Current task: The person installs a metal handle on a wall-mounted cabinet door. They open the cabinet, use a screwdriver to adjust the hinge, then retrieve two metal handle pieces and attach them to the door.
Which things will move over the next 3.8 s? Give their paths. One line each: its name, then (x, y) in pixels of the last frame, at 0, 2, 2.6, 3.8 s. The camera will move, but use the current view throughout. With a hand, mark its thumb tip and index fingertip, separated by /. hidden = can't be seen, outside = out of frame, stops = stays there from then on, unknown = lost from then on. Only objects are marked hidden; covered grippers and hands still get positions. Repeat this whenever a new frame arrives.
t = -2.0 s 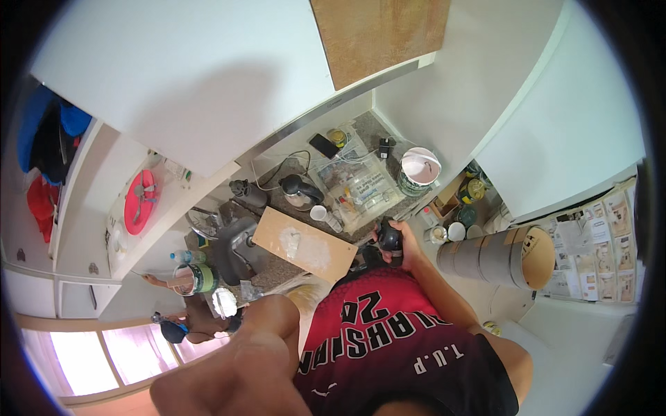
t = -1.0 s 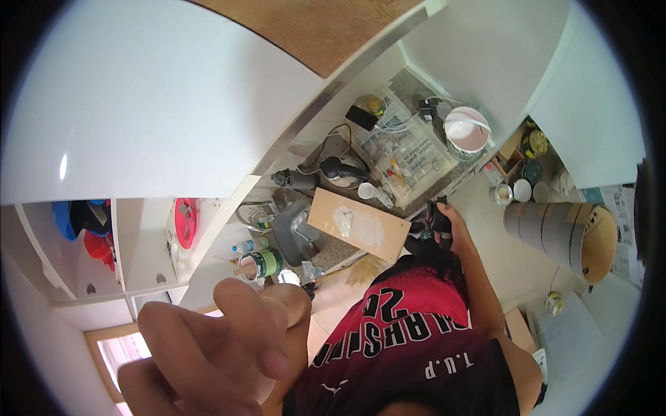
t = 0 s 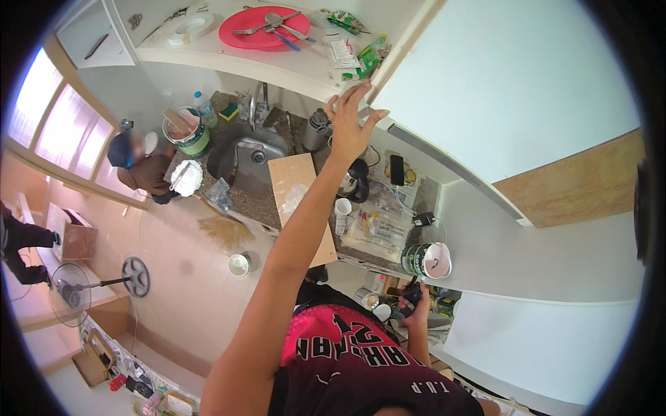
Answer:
brown plywood cabinet door: (583, 182) (583, 182) (583, 182) (629, 178)
black cordless drill: (411, 296) (425, 259) (486, 195) (484, 233)
left hand: (388, 114)/(371, 89) (541, 145)/(568, 123) (531, 152)/(552, 124) (556, 200)/(554, 176)
right hand: (424, 283)/(412, 286) (438, 257)/(433, 244) (501, 195)/(493, 189) (499, 237)/(495, 221)

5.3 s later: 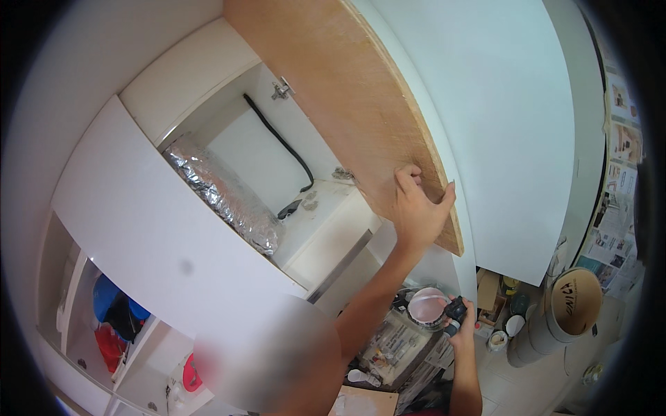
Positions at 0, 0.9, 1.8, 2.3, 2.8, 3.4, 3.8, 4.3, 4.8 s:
brown plywood cabinet door: (354, 104) (254, 151) (250, 169) (183, 331) stops
black cordless drill: (455, 314) (443, 343) (441, 343) (413, 364) (396, 378) (401, 375) (399, 374) (401, 375) (405, 378)
left hand: (452, 187)/(413, 170) (275, 258)/(251, 245) (267, 267)/(247, 253) outside outside (258, 352)/(233, 349) (261, 348)/(236, 344) (262, 350)/(237, 346) (271, 347)/(238, 345)
right hand: (466, 299)/(453, 297) (449, 325)/(441, 328) (444, 322)/(437, 326) (404, 352)/(404, 359) (385, 371)/(386, 374) (388, 370)/(392, 371) (384, 367)/(390, 367) (387, 369)/(393, 369) (394, 370)/(397, 370)

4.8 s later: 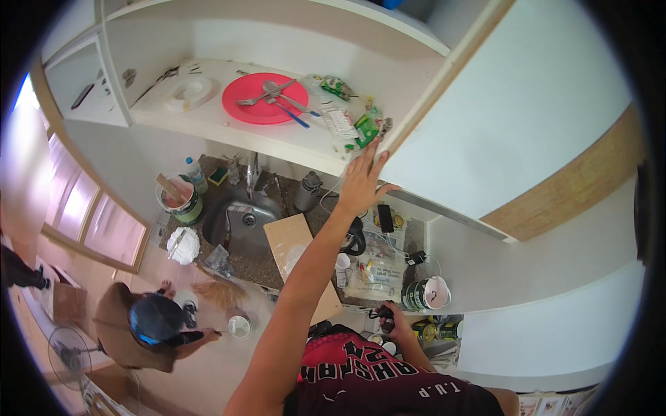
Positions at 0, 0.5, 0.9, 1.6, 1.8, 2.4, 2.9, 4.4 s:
black cordless drill: (384, 317) (383, 320) (381, 322) (371, 327) (371, 327) (383, 315) (394, 309) (405, 318)
left hand: (396, 189)/(386, 150) (392, 180)/(382, 145) (386, 178)/(376, 145) (375, 177)/(362, 144) (368, 173)/(352, 141) (397, 167)/(375, 130) (548, 158)/(571, 129) (590, 111)/(607, 93)
right hand: (388, 303)/(385, 304) (385, 304)/(383, 307) (385, 309)/(381, 312) (375, 314)/(369, 317) (375, 312)/(370, 317) (393, 299)/(384, 303) (406, 297)/(398, 297) (416, 308)/(408, 310)

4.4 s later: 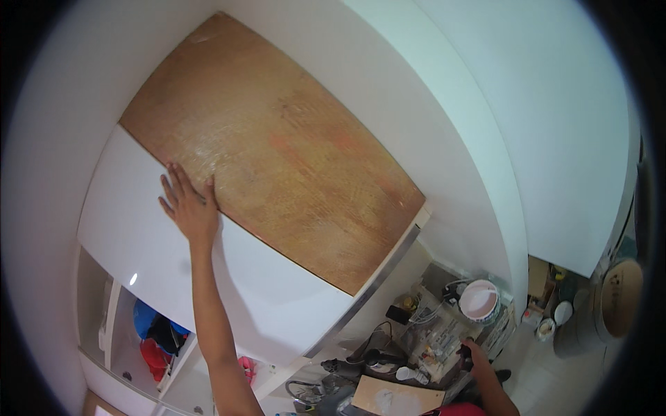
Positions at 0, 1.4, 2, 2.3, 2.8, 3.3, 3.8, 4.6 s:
brown plywood cabinet door: (273, 146) (273, 146) (270, 156) (266, 154) (266, 150) (269, 149) (352, 119) (269, 168)
black cordless drill: (466, 357) (379, 285) (386, 293) (399, 298) (417, 300) (439, 301) (490, 286) (421, 319)
left hand: (210, 180)/(176, 164) (213, 206)/(169, 172) (231, 218)/(196, 201) (249, 228)/(222, 214) (241, 216)/(233, 217) (261, 208)/(246, 211) (367, 123)/(317, 123) (243, 227)/(213, 217)
right hand: (465, 341)/(465, 347) (368, 273)/(370, 273) (386, 275)/(382, 275) (398, 280)/(394, 277) (416, 281)/(409, 279) (442, 280)/(436, 281) (498, 263)/(493, 263) (409, 312)/(413, 301)

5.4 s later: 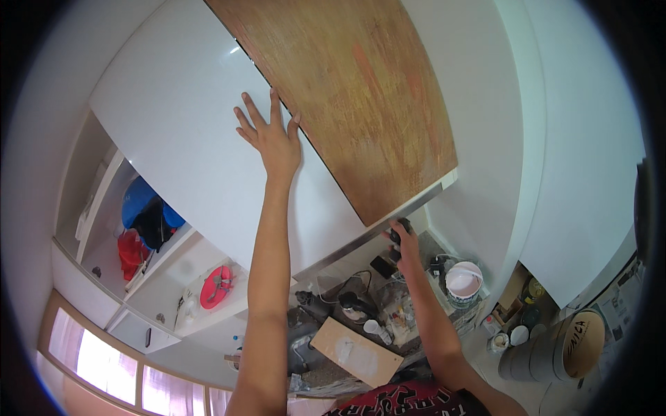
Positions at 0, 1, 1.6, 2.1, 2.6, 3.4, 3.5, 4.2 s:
brown plywood cabinet door: (354, 88) (394, 147) (500, 158) (504, 156) (505, 131) stops
black cordless drill: (399, 238) (441, 272) (431, 331) hidden hidden (420, 305) stops
black and grey screwdriver: hidden hidden hidden hidden (453, 288) (410, 140) stops
left hand: (299, 117)/(278, 91) (394, 183)/(371, 161) (567, 161)/(559, 137) (561, 210)/(571, 203) (459, 253)/(451, 228) (416, 142)/(414, 133) stops
right hand: (395, 223)/(397, 222) (442, 255)/(432, 252) (430, 333)/(441, 327) (420, 315)/(430, 311) (467, 259)/(458, 261) (409, 166)/(409, 159) stops

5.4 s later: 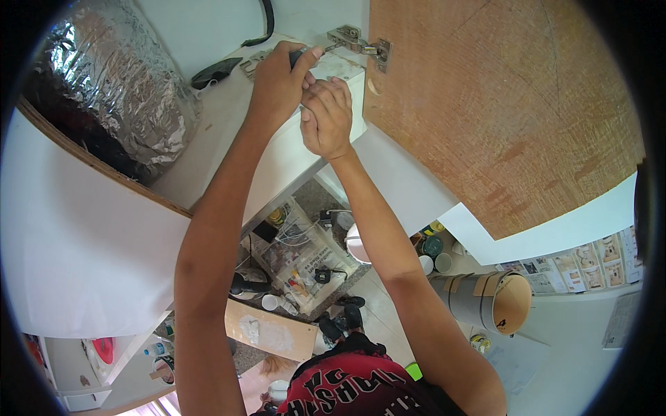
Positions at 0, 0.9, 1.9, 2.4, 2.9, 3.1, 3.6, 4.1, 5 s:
brown plywood cabinet door: (499, 99) (499, 99) (499, 99) (499, 99) (499, 99) (499, 99) (499, 99) (499, 99) outside
black and grey screwdriver: (306, 56) (318, 56) hidden hidden hidden hidden hidden hidden (228, 367)
left hand: (322, 52)/(308, 57) (316, 37)/(310, 53) unknown
right hand: (302, 110)/(299, 96) (308, 110)/(303, 97) (308, 110)/(300, 92) (310, 107)/(302, 91) (308, 110)/(300, 92) (306, 111)/(298, 93) (309, 107)/(300, 90) (325, 93)/(316, 75) (215, 257)/(235, 229)

